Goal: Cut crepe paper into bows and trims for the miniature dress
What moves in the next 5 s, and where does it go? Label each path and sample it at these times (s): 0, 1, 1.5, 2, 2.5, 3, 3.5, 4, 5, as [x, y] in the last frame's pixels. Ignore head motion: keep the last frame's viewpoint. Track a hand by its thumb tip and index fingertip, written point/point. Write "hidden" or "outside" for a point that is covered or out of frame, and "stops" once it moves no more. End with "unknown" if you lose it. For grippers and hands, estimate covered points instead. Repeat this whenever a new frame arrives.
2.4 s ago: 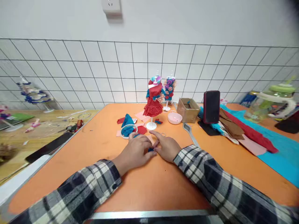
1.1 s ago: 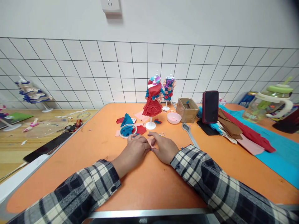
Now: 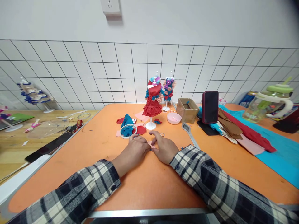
small teal and pink crepe paper piece: [152, 147] [152, 148] [151, 148] [151, 148] [151, 150] [149, 143] [147, 136] [151, 139] [151, 140]
left hand: [150, 148]/[150, 152] [150, 148]/[151, 151] [149, 148]/[151, 151] [150, 148]/[150, 150] [151, 151]/[151, 152] [149, 151]/[151, 154] [146, 139]/[145, 140] [150, 142]/[150, 145] [148, 141]/[148, 142]
right hand: [155, 149]/[150, 135] [155, 149]/[151, 139] [155, 149]/[151, 140] [155, 149]/[152, 140] [155, 149]/[151, 139] [155, 150]/[150, 140] [150, 144]/[151, 146] [149, 142]/[152, 144] [151, 144]/[152, 144]

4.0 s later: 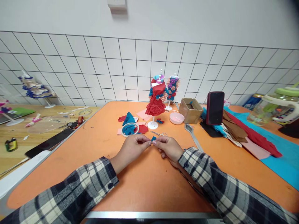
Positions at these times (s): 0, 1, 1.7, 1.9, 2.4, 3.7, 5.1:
small teal and pink crepe paper piece: [154, 139] [154, 140] [154, 154] [154, 155] [154, 150] [158, 157] [156, 153]
left hand: [152, 142]/[152, 144] [150, 140]/[150, 142] [149, 150]/[153, 154] [149, 153]/[152, 155] [149, 150]/[149, 151] [152, 154]/[156, 158] [150, 153]/[155, 153]
right hand: [151, 142]/[154, 144] [153, 143]/[154, 143] [155, 147]/[156, 149] [155, 149]/[154, 150] [155, 145]/[152, 145] [155, 149]/[155, 151] [153, 141]/[152, 142]

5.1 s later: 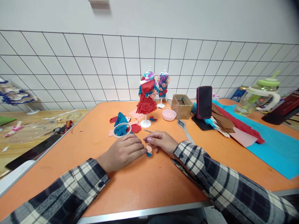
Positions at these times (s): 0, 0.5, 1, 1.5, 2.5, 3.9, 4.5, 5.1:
small teal and pink crepe paper piece: [149, 151] [144, 144] [145, 143] [145, 142] [145, 145] [148, 154] [141, 132] [143, 146]
left hand: [142, 152]/[148, 152] [144, 144]/[144, 147] [145, 144]/[145, 145] [144, 143]/[144, 145] [144, 148]/[142, 149] [143, 150]/[147, 153] [140, 136]/[139, 137] [142, 143]/[143, 144]
right hand: [145, 140]/[144, 141] [145, 145]/[144, 144] [147, 142]/[145, 142] [147, 141]/[143, 141] [147, 145]/[146, 144] [147, 152]/[145, 154] [143, 147]/[142, 150] [149, 144]/[145, 145]

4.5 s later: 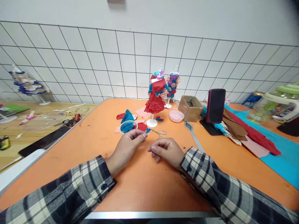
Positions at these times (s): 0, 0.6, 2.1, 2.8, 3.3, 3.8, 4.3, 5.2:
small teal and pink crepe paper piece: [148, 131] [150, 146] [154, 145] [150, 138] [150, 140] [151, 144] [152, 145] [150, 142]
left hand: [147, 135]/[146, 136] [150, 142]/[150, 143] [152, 147]/[152, 148] [155, 146]/[154, 145] [154, 146]/[151, 147] [153, 149]/[151, 151] [152, 144]/[151, 145] [150, 140]/[148, 141]
right hand: [150, 147]/[148, 150] [157, 144]/[153, 145] [155, 144]/[153, 139] [154, 138]/[157, 137] [152, 139]/[156, 140] [154, 140]/[151, 138] [152, 142]/[151, 143] [152, 143]/[152, 144]

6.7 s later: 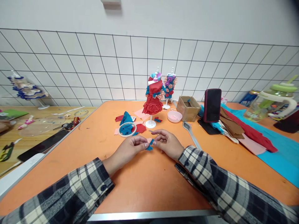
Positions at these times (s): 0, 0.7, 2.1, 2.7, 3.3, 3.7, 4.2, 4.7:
small teal and pink crepe paper piece: [150, 145] [148, 151] [150, 156] [149, 159] [144, 143] [145, 145] [145, 146] [146, 150]
small metal scissors: [154, 132] [154, 132] [154, 132] [154, 132] [154, 132] [161, 136] [163, 138] [155, 160]
left hand: [150, 144]/[149, 145] [149, 148]/[151, 150] [149, 163]/[152, 162] [149, 157]/[153, 161] [145, 143]/[146, 143] [145, 145]/[144, 143] [146, 146]/[145, 148] [148, 151]/[146, 152]
right hand: [152, 143]/[151, 135] [151, 148]/[150, 146] [152, 165]/[145, 153] [152, 157]/[150, 155] [172, 137]/[172, 134] [164, 141]/[165, 142] [166, 143]/[164, 141] [153, 175]/[156, 158]

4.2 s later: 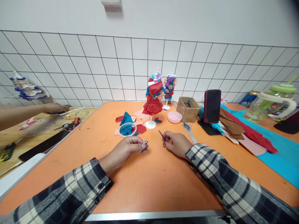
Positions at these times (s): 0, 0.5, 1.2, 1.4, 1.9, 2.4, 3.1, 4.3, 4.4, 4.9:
small teal and pink crepe paper piece: [145, 146] [146, 150] [148, 152] [148, 151] [146, 154] stops
small metal scissors: [163, 138] [155, 160] [156, 161] [155, 157] [155, 157] [156, 157] stops
left hand: [146, 147]/[145, 148] [148, 151]/[146, 153] [149, 155]/[147, 155] [149, 155]/[148, 155] [148, 155]/[146, 157] stops
right hand: [166, 144]/[164, 142] [153, 176]/[155, 159] [153, 174]/[156, 161] [153, 172]/[157, 161] [154, 169]/[153, 162] [155, 170]/[154, 164] [155, 168]/[154, 166] [155, 168]/[152, 162] stops

